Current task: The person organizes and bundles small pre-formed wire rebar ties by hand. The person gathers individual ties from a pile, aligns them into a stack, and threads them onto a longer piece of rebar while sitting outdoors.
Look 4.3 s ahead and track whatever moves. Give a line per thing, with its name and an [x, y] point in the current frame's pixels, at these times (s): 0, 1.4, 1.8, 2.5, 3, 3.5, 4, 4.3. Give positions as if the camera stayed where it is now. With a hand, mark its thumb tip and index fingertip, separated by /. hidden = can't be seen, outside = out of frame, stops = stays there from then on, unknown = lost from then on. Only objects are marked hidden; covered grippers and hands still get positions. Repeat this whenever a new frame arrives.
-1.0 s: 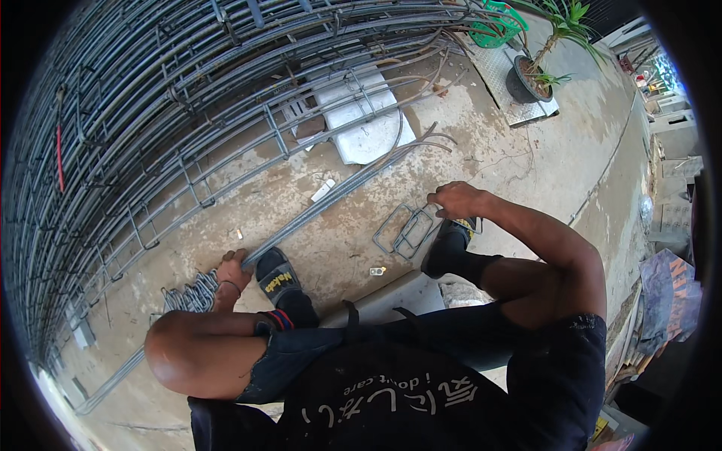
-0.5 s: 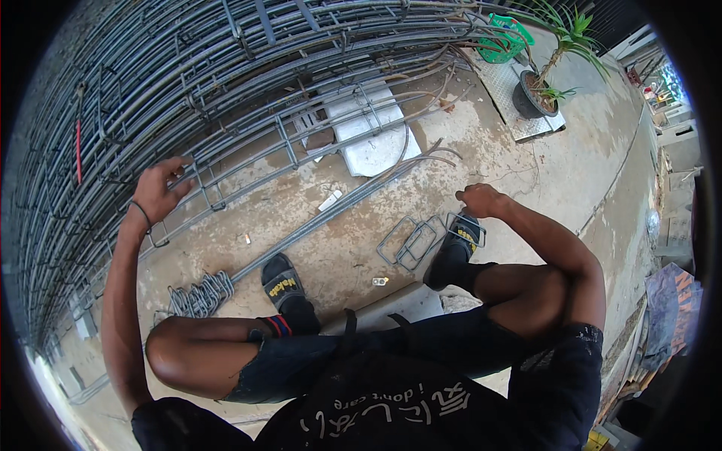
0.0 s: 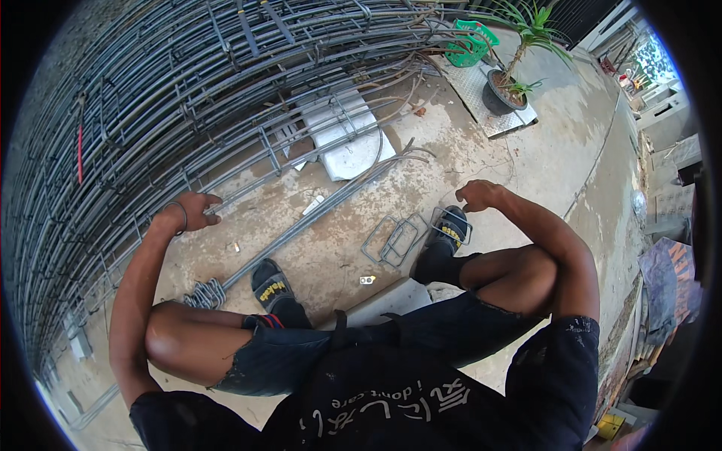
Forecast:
rectangular steel rebar tie: [451, 225] [406, 206] stops
long thin binding wire: [511, 169] [511, 169] [511, 169] [511, 169] [491, 166] [511, 177] [442, 107] [510, 49]
left hand: [218, 222]/[219, 202] [233, 247]/[236, 226] [238, 241]/[243, 222] [222, 242]/[225, 224] [239, 226]/[243, 209] [254, 224]/[261, 207] [422, 58]/outside [400, 86]/[403, 86]
right hand: [466, 212]/[463, 201] [383, 228]/[374, 223] [405, 182]/[400, 179] [458, 168]/[465, 166] [427, 221]/[435, 225] [448, 200]/[448, 189] [475, 151]/[448, 112] [632, 108]/[616, 51]

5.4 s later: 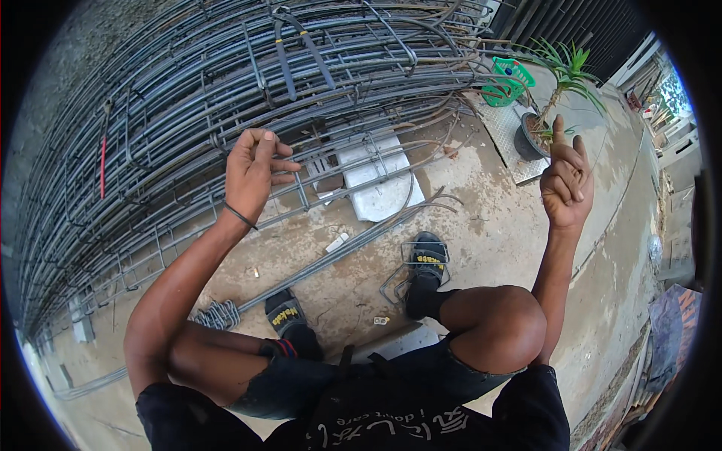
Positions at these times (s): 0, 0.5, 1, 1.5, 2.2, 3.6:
long thin binding wire: [423, 122] [383, 226] [346, 286] [345, 193] [369, 260] [358, 269]
left hand: [271, 131]/[279, 140] [303, 116]/[317, 109] [321, 230]/[340, 209] [196, 146]/[211, 135] [186, 127]/[220, 109] [219, 138]/[247, 128]
right hand: [581, 142]/[565, 116] [364, 122]/[354, 178] [320, 263]/[371, 270] [361, 204]/[390, 240] [375, 251]/[373, 257] [386, 255]/[388, 264]

